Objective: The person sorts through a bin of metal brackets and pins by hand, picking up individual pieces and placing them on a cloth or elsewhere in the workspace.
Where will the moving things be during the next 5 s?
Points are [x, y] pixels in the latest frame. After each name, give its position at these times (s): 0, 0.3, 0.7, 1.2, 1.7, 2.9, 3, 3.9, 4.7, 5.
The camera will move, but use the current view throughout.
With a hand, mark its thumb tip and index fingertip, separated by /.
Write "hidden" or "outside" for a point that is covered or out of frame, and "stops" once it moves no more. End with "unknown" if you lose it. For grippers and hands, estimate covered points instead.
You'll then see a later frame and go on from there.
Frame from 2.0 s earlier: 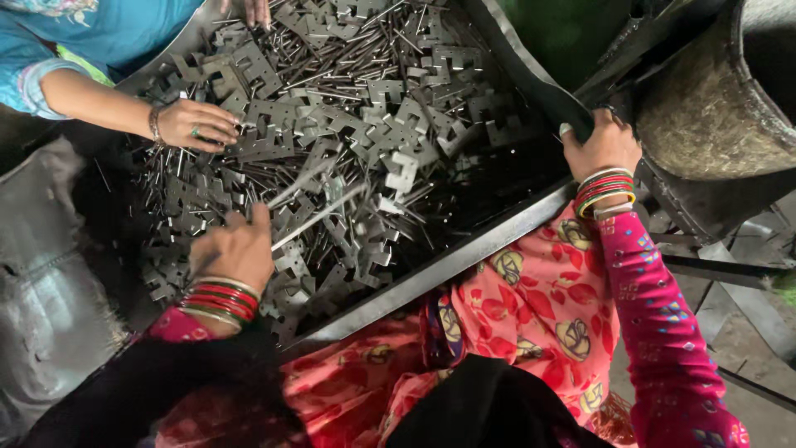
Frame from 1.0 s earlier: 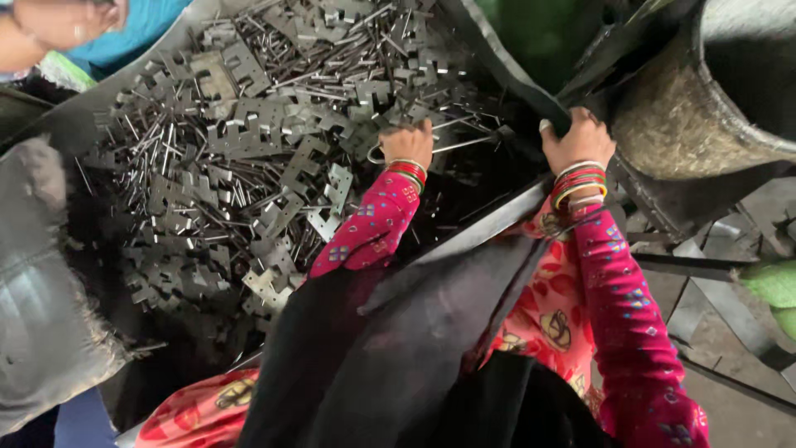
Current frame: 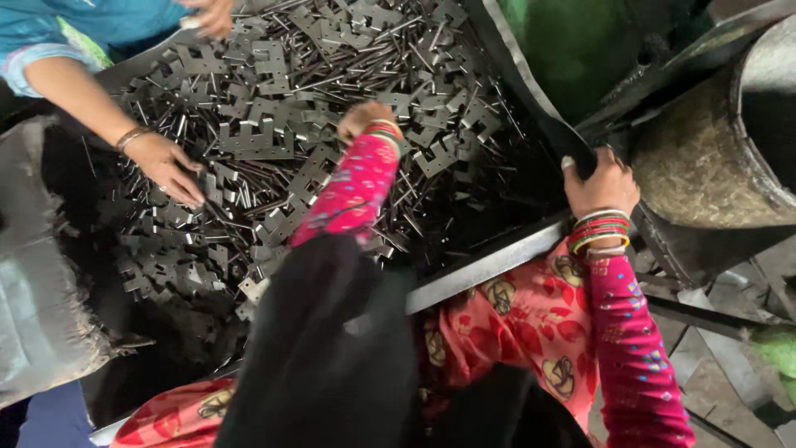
two-pronged metal hook: hidden hidden [393, 210] [467, 159] [452, 200] [392, 196] [426, 215] hidden hidden [350, 281]
notched steel hinge leaf: hidden hidden hidden hidden hidden hidden hidden hidden [195, 276] [154, 264]
notched steel hinge leaf: hidden hidden hidden hidden hidden hidden hidden hidden [347, 195] [338, 226]
left hand: [394, 117]/[382, 121] [410, 171]/[403, 154] [351, 231]/[363, 192] [435, 173]/[452, 138] [433, 200]/[444, 172] [391, 237]/[367, 209] [433, 245]/[407, 210] [252, 269]/[237, 264] [200, 262]/[170, 246] [183, 276]/[176, 249]
right hand: [569, 159]/[599, 152] [569, 163]/[603, 154] [571, 163]/[598, 159] [568, 165]/[594, 156] [570, 164]/[597, 161] [584, 156]/[612, 150] [587, 154]/[612, 149] [339, 199]/[351, 185] [361, 209]/[363, 200] [370, 179]/[374, 176]

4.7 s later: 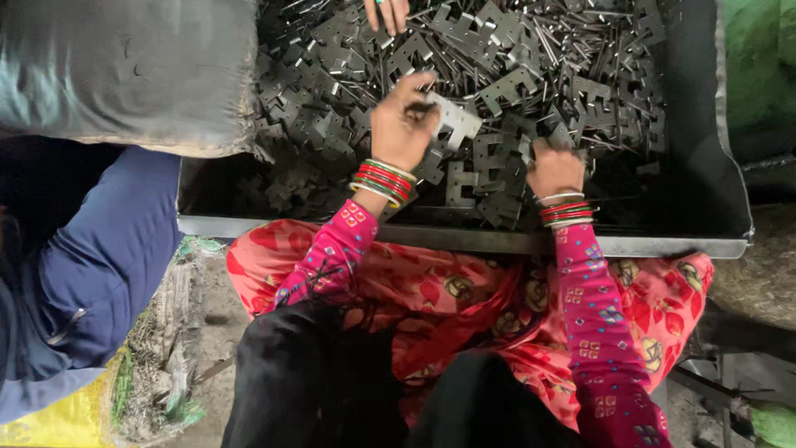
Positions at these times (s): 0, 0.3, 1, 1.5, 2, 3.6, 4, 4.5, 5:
notched steel hinge leaf: [450, 121] [427, 84] [275, 69] [181, 60] stops
notched steel hinge leaf: [557, 139] [625, 159] [334, 97] [161, 60] stops
steel hinge pin: hidden [592, 152] [322, 111] [156, 86] stops
notched steel hinge leaf: hidden hidden hidden hidden [563, 170] hidden [129, 69] stops
notched steel hinge leaf: hidden hidden hidden hidden hidden [522, 136] [597, 200] [568, 137] [503, 175]
notched steel hinge leaf: hidden hidden hidden hidden hidden hidden hidden [456, 137] [496, 175]
left hand: [434, 111]/[429, 78] [422, 113]/[418, 83] [244, 74]/[235, 72] [366, 102]/[363, 101] [440, 163]/[450, 143] unknown
right hand: [534, 159]/[543, 152] [621, 139]/[621, 139] [493, 167]/[509, 146] [519, 162]/[531, 153] [530, 168]/[552, 184] [533, 153]/[547, 146] [631, 164]/[618, 163] [549, 139]/[567, 136] [529, 145]/[516, 159]

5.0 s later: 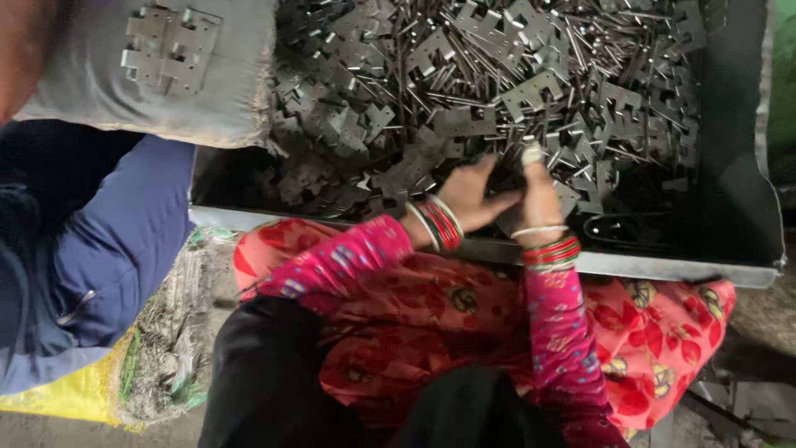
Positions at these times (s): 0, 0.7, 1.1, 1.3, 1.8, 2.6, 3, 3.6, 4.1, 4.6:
notched steel hinge leaf: [510, 174] hidden hidden hidden [139, 52] [139, 52] [139, 52] hidden hidden hidden
notched steel hinge leaf: [502, 174] hidden hidden hidden [151, 54] [151, 54] [151, 54] hidden hidden hidden
notched steel hinge leaf: hidden [525, 176] [533, 174] [540, 178] [604, 193] [622, 166] [507, 179] [443, 109] hidden hidden
notched steel hinge leaf: hidden hidden hidden hidden hidden [445, 114] [498, 178] [436, 111] hidden hidden
left hand: [507, 188]/[499, 148] [147, 34]/[152, 39] unknown
right hand: [540, 151]/[527, 165] [507, 190]/[548, 181] [512, 195]/[566, 166] [524, 191]/[579, 166] [601, 176]/[586, 177] [580, 160]/[591, 155] [507, 191]/[506, 181] [565, 204]/[587, 187] [554, 210]/[570, 202] [568, 186]/[583, 183]

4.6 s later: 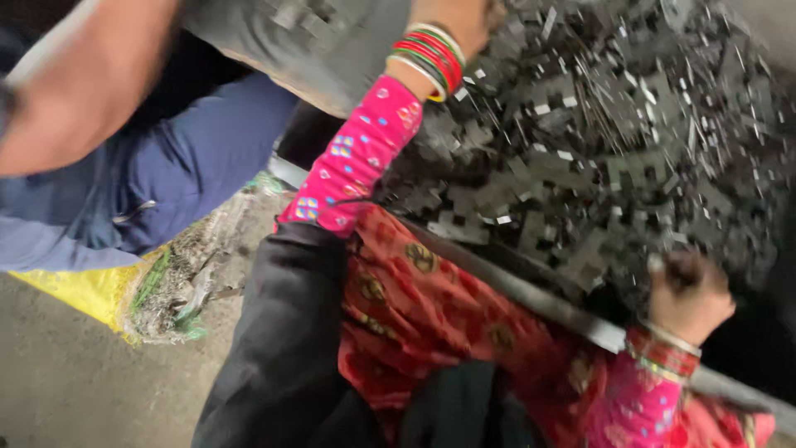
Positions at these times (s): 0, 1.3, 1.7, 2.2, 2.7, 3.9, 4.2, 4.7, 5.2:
notched steel hinge leaf: hidden [557, 143] [583, 202] hidden hidden hidden hidden hidden hidden
notched steel hinge leaf: hidden [690, 274] [575, 222] hidden hidden hidden hidden hidden hidden
notched steel hinge leaf: hidden hidden hidden hidden hidden [533, 146] [578, 184] [425, 85] [295, 2]
notched steel hinge leaf: hidden hidden hidden hidden hidden [607, 229] [625, 270] hidden hidden
left hand: [519, 31]/[503, 18] [561, 142]/[553, 133] [570, 221]/[589, 188] [341, 8]/[339, 5] [449, 3]/outside [535, 156]/[533, 140] [592, 197]/[583, 183] [454, 44]/[454, 47] [459, 21]/[457, 21]
right hand: [659, 268]/[677, 270] [717, 257]/[696, 245] [602, 214]/[582, 211] [599, 249]/[613, 243] [613, 254]/[628, 247] [592, 223]/[610, 219] [650, 249]/[636, 241] [594, 242]/[620, 237] [609, 261]/[618, 253]

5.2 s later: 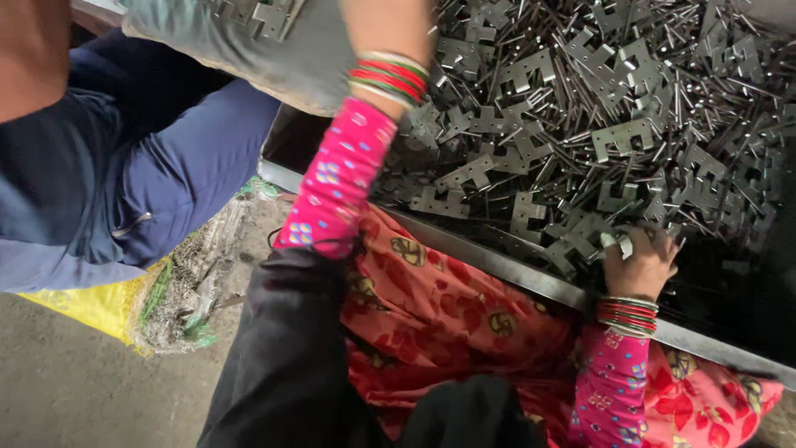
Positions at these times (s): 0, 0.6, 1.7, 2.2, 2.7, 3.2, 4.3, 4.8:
notched steel hinge leaf: hidden [672, 269] [606, 239] hidden hidden hidden hidden hidden
notched steel hinge leaf: hidden hidden [586, 195] [425, 98] [287, 15] hidden hidden hidden
notched steel hinge leaf: hidden hidden hidden hidden [578, 239] [669, 269] [609, 164] [436, 82]
left hand: [442, 17]/[440, 17] [490, 168]/[486, 162] [593, 221]/[584, 193] [439, 44]/[436, 54] unknown
right hand: [614, 244]/[623, 236] [723, 260]/[676, 241] [632, 228]/[616, 218] [576, 225]/[600, 210] [600, 228]/[617, 226] [734, 255]/[697, 251] [605, 257]/[621, 243] [666, 254]/[676, 261]

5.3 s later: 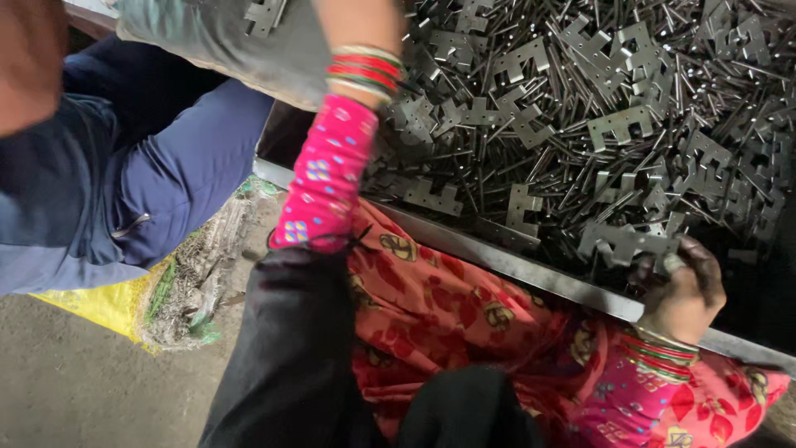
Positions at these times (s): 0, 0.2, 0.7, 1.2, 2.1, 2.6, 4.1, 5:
notched steel hinge leaf: [632, 244] [777, 230] hidden hidden hidden hidden hidden hidden
notched steel hinge leaf: hidden [635, 240] [617, 229] [554, 222] outside hidden hidden hidden
notched steel hinge leaf: hidden hidden hidden hidden [743, 212] hidden outside outside
notched steel hinge leaf: hidden hidden hidden hidden hidden hidden [509, 212] [573, 165]
right hand: [676, 266]/[685, 248] [730, 280]/[744, 267] [599, 222]/[610, 216] [565, 222]/[583, 223] [603, 212]/[590, 199] [644, 230]/[663, 234] [630, 223]/[646, 221] [589, 176]/[569, 164]

